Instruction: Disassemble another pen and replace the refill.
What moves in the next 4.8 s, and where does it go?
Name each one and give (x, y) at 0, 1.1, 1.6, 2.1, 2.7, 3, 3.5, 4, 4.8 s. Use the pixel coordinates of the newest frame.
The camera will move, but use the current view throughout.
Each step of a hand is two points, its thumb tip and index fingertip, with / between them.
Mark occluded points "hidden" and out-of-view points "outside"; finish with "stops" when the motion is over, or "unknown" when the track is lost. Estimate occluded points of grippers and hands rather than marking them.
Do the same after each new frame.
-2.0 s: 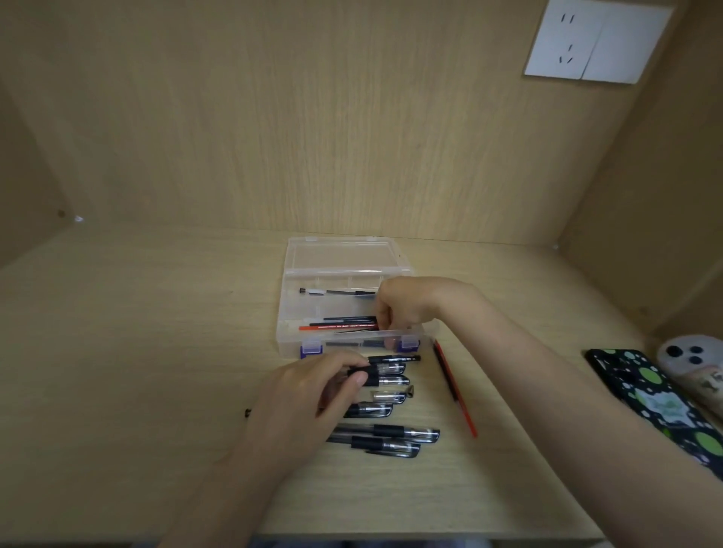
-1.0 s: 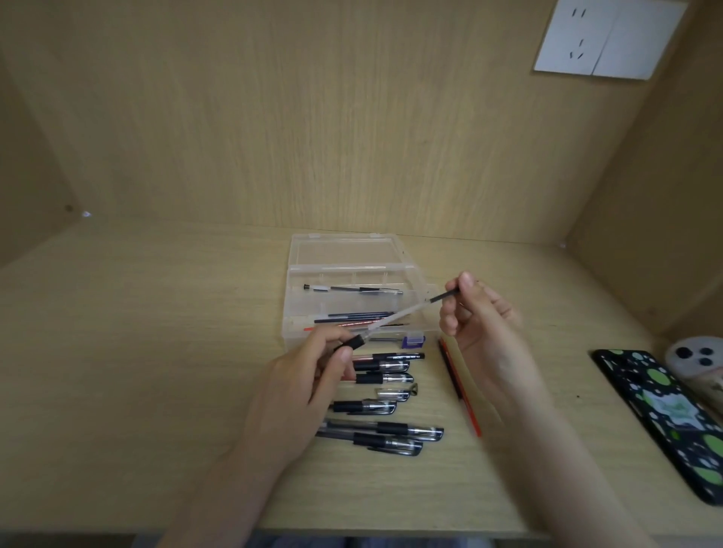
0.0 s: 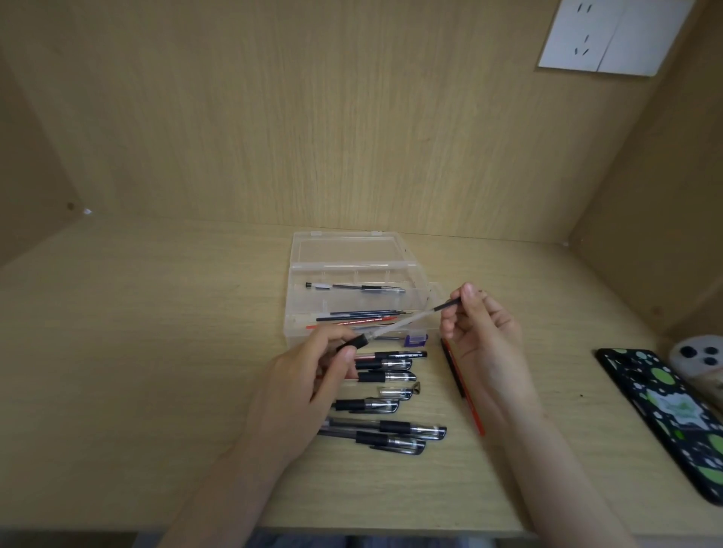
clear gel pen with black grip (first): (341, 348) (343, 351) (343, 357) (346, 358) stops
black ink refill (first): (416, 315) (391, 333) (385, 345) hidden hidden hidden hidden hidden hidden
metal cone pen tip (first): (417, 388) (417, 388) (416, 388) (419, 347) (394, 354) stops
left hand: (356, 347)/(364, 336) (357, 356)/(365, 342) (362, 358)/(370, 345) (367, 363)/(371, 346) (368, 368)/(372, 355) (365, 365)/(372, 352) (370, 368)/(373, 353) (372, 370)/(376, 355) (371, 367)/(373, 348)
right hand: (460, 288)/(448, 299) (428, 315)/(415, 312) (417, 395)/(408, 385) (411, 359)/(413, 347) (386, 362)/(383, 353) (385, 362)/(383, 356) (384, 359)/(388, 345) (391, 341)/(397, 376) (400, 400)/(397, 384)

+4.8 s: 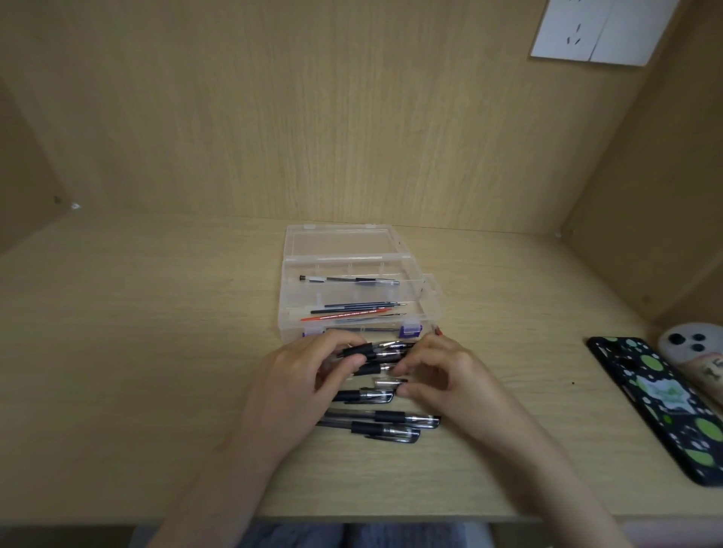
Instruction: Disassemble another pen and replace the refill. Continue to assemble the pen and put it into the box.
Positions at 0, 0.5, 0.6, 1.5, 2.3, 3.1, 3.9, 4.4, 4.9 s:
clear gel pen with black grip (first): (341, 354) (342, 354) (342, 354) (353, 339) (347, 276) stops
clear pen cap with black clip (first): (390, 384) (427, 341) (421, 342) (396, 326) (383, 274) hidden hidden hidden hidden
clear gel pen with black grip (second): (338, 395) (338, 395) (338, 395) (338, 395) (337, 401) (343, 365) (329, 362) (340, 374) (347, 374)
clear pen cap with black clip (second): (376, 395) (376, 395) (376, 395) (376, 395) (386, 404) (379, 357) (394, 359) hidden hidden
metal cone pen tip (second): hidden hidden hidden hidden hidden hidden (365, 353) (385, 369) (387, 372)
left hand: (365, 357)/(367, 339) (364, 358)/(366, 342) (364, 359)/(367, 342) (372, 357)/(375, 324) (388, 401)/(382, 389) (372, 363)/(374, 355) (371, 365)/(358, 340) (380, 381)/(370, 364) (379, 373)/(377, 366)
right hand: (395, 390)/(391, 374) (427, 353)/(430, 339) (423, 351)/(426, 338) (396, 332)/(396, 318) (406, 279)/(391, 271) (383, 363)/(378, 354) (394, 368)/(394, 360) (378, 376)/(374, 364) (386, 372)/(379, 368)

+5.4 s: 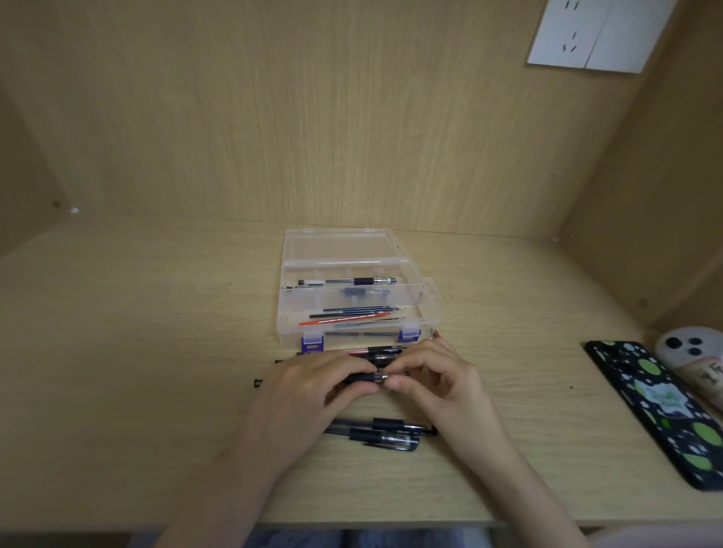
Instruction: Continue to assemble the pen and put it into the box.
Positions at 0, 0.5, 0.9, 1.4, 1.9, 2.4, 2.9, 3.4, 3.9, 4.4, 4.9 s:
clear gel pen with black grip (second): (345, 379) (343, 375) (345, 372) (344, 365) (346, 367) (343, 367) (342, 370) (344, 370) (343, 370) (338, 359) (334, 354)
metal cone pen tip (second): (385, 377) (395, 371) (407, 363) (398, 386) (395, 411) stops
black ink refill (second): hidden hidden hidden hidden hidden (477, 334) (462, 385) stops
red ink refill (first): (346, 320) (346, 320) (346, 320) (346, 320) (346, 320) (346, 320) (346, 320) (346, 319) (347, 322) (377, 293) (409, 309)
left hand: (382, 382)/(378, 370) (380, 388)/(379, 349) (373, 382)/(372, 353) (364, 367)/(379, 345) (368, 371)/(381, 348) (368, 371)/(381, 349) (369, 376)/(381, 354) (369, 376)/(382, 353) (366, 377)/(381, 356) (358, 364)/(371, 340) (357, 360)/(367, 335)
right hand: (382, 380)/(384, 376) (389, 380)/(389, 366) (400, 369)/(401, 355) (391, 391)/(397, 383) (386, 366)/(384, 353) (508, 284)/(503, 291) (455, 326)/(457, 342) (381, 307)/(369, 304) (377, 309)/(372, 310) (407, 272)/(406, 264) (459, 281)/(445, 281)

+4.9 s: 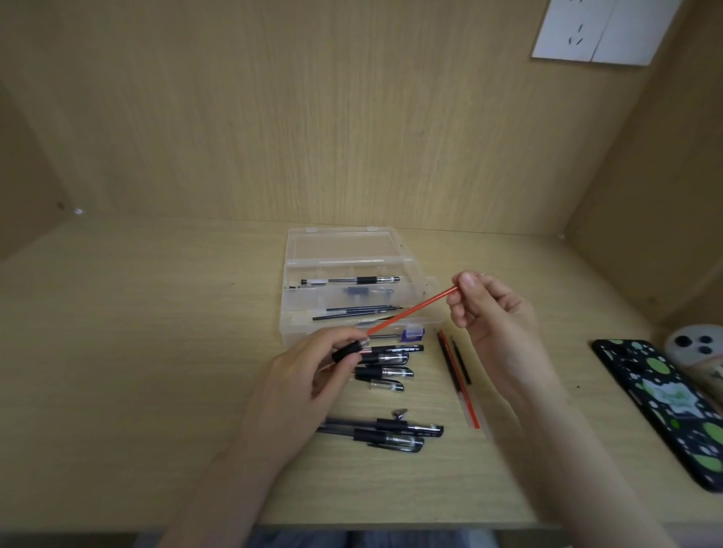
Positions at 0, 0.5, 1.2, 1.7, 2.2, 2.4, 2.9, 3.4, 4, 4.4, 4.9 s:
clear gel pen with black grip (second): (337, 355) (337, 357) (339, 361) (341, 360) (341, 363) (341, 364) (343, 368) (344, 369) (342, 366) stops
clear pen cap with black clip (second): (386, 384) (386, 384) (386, 384) (386, 384) (386, 384) (386, 384) (386, 384) (386, 384) (386, 384) (384, 383) (419, 343)
metal cone pen tip (second): (399, 414) (399, 414) (399, 414) (399, 413) (413, 347) (395, 354) (384, 361) (383, 363) (385, 360) (380, 349) (382, 353)
red ink refill (first): (412, 310) (411, 322) (379, 346) (378, 351) (380, 354) hidden hidden hidden hidden hidden hidden
left hand: (360, 360)/(370, 335) (361, 363)/(376, 335) (364, 366)/(368, 333) (366, 367)/(372, 344) (366, 370)/(375, 346) (365, 369)/(374, 348) (368, 372)/(375, 351) (370, 375)/(376, 352) (369, 373)/(375, 352) (363, 363)/(377, 334) (364, 368)/(373, 344)
right hand: (463, 280)/(449, 280) (460, 292)/(449, 292) (396, 360)/(384, 326) (400, 417)/(387, 402) (409, 355)/(414, 348) (394, 360)/(398, 353) (382, 354)/(381, 363) (382, 351)/(388, 377) (394, 344)/(389, 351) (382, 393)/(380, 377) (422, 350)/(420, 346)

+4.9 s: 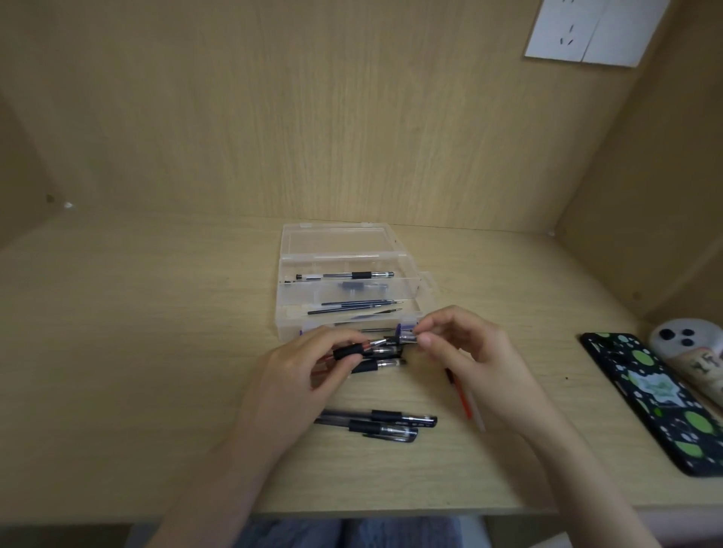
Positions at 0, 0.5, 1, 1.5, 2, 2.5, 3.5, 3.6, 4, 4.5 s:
clear gel pen with black grip (second): (336, 354) (339, 358) (337, 363) (341, 364) (341, 360) (368, 250) (349, 279) stops
clear pen cap with black clip (second): (413, 334) (396, 340) (384, 351) (380, 355) (377, 351) (414, 246) hidden hidden hidden hidden
clear gel pen with black grip (third): (359, 366) (359, 366) (359, 366) (359, 366) (359, 366) (359, 366) (347, 353) (339, 359) (345, 367) (332, 369)
clear pen cap with black clip (third): (391, 363) (391, 363) (391, 363) (391, 363) (391, 363) (391, 363) (382, 351) (382, 350) (381, 360) (382, 360)
left hand: (360, 359)/(369, 336) (365, 360)/(377, 337) (365, 366)/(374, 350) (372, 372)/(371, 327) (374, 368)/(379, 332) (357, 350)/(363, 333) (365, 359)/(371, 333) (371, 364)/(372, 335) (375, 368)/(373, 355) (381, 369)/(371, 351)
right hand: (417, 342)/(414, 338) (409, 340)/(401, 335) (396, 350)/(389, 342) (386, 355)/(382, 346) (382, 346)/(379, 345) (425, 243)/(418, 236) (383, 349)/(381, 340) (374, 359)/(372, 342) (372, 368)/(371, 356) (378, 367)/(377, 357)

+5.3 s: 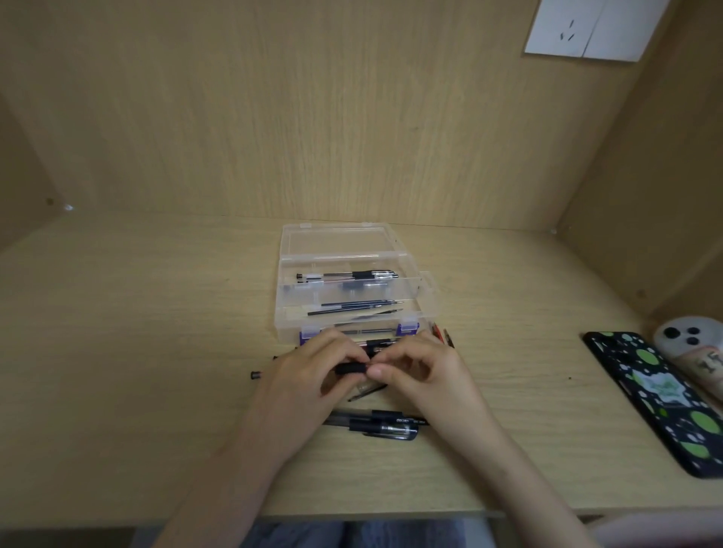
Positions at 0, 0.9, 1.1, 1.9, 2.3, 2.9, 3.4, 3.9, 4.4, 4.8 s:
metal cone pen tip (third): hidden (378, 363) (382, 361) (382, 362) (398, 350) (376, 364) (358, 377) stops
red ink refill (second): hidden hidden hidden hidden (376, 357) (377, 355) (428, 320) (477, 386) stops
left hand: (371, 376)/(368, 362) (371, 374)/(365, 358) (370, 374)/(364, 358) (369, 373)/(363, 359) (368, 369)/(361, 356) (366, 364)/(362, 348) (362, 362)/(363, 348) (368, 366)/(367, 353) stops
right hand: (365, 370)/(368, 366) (377, 364)/(377, 352) (378, 371)/(378, 344) (376, 370)/(377, 337) (392, 356)/(390, 344) (372, 367)/(368, 348) (486, 290)/(477, 293) (454, 320)/(458, 334) (391, 289)/(385, 296) (358, 319)/(380, 328)

